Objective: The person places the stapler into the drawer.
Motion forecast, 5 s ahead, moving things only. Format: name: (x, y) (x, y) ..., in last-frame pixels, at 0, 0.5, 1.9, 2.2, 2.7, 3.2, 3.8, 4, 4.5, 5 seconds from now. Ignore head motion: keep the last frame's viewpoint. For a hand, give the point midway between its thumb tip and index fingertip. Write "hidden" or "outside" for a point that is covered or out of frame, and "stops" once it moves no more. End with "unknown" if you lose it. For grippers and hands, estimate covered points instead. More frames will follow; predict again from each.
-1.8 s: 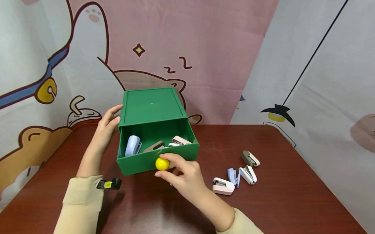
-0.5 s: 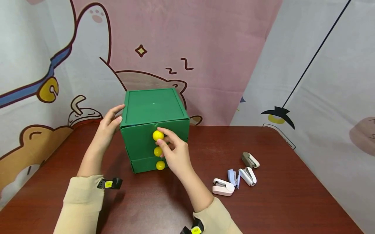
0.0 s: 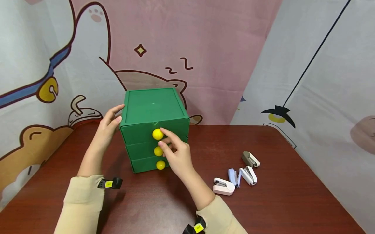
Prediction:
green drawer with yellow knob: (155, 150) (157, 149) (159, 166) (160, 169) stops
pink and white stapler: (224, 187) (224, 187) (224, 187) (224, 187) (224, 187) (224, 187) (222, 186) (222, 186) (222, 185) (214, 167)
right hand: (163, 137) (164, 150) (165, 178) (166, 183) (177, 183) (208, 179) (219, 184) (219, 185) (220, 183) (212, 166)

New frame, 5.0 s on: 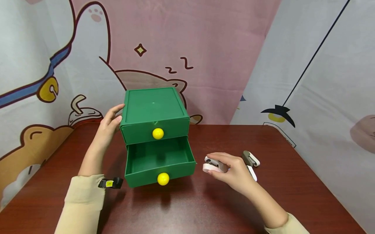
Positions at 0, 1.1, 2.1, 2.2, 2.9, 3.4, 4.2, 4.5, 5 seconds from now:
pink and white stapler: (214, 166) (182, 145) (176, 153) (176, 153) (172, 161) stops
right hand: (212, 165) (181, 144) (175, 152) (175, 153) (178, 150) (199, 149) (238, 148) (245, 147) (252, 152)

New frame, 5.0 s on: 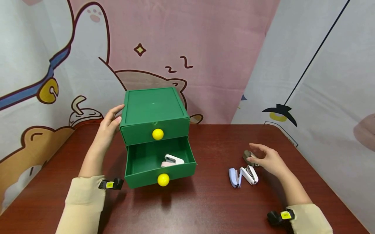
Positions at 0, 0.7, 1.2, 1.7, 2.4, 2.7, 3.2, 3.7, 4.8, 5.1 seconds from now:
brown and cream stapler: (250, 157) (251, 157) (250, 150) (240, 146) (211, 147) (197, 148) (176, 152) (163, 154) (151, 168) (151, 168)
right hand: (253, 152) (254, 156) (253, 150) (243, 145) (214, 147) (201, 148) (177, 152) (164, 155) (164, 156) (167, 154)

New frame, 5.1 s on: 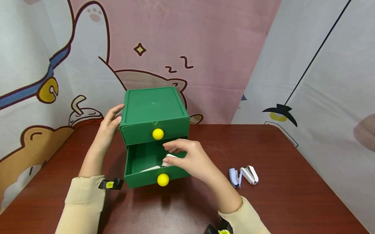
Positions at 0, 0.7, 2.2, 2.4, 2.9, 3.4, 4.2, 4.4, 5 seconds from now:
light blue stapler: (235, 177) (235, 177) (235, 177) (235, 177) (235, 178) (235, 179) (229, 170) (226, 169) (216, 163)
right hand: (167, 154) (192, 161) (234, 173) (235, 174) (236, 178) (236, 178) (231, 170) (228, 169) (218, 163)

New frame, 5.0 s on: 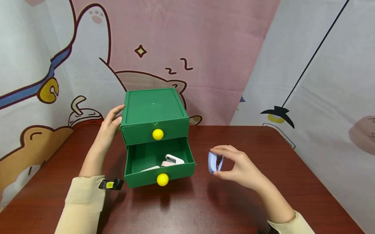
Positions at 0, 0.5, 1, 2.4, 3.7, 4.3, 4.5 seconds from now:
light blue stapler: (215, 162) (201, 158) (184, 156) (153, 158) (146, 162) stops
right hand: (217, 163) (202, 159) (185, 157) (152, 158) (151, 153) (156, 162) (159, 171)

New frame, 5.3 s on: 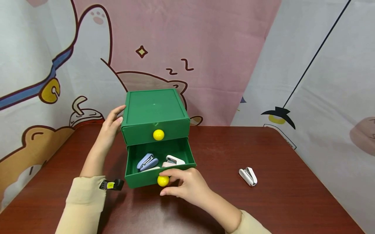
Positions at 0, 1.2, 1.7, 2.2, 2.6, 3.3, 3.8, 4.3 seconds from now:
green drawer with yellow knob: (160, 171) (158, 155) (157, 150) stops
green drawer with yellow knob: hidden (158, 165) (158, 165) (158, 165) (159, 164) (158, 168) (160, 175) (161, 178)
right hand: (164, 186) (162, 159) (162, 153) (168, 164) (165, 167) (164, 172) (166, 181) (167, 188)

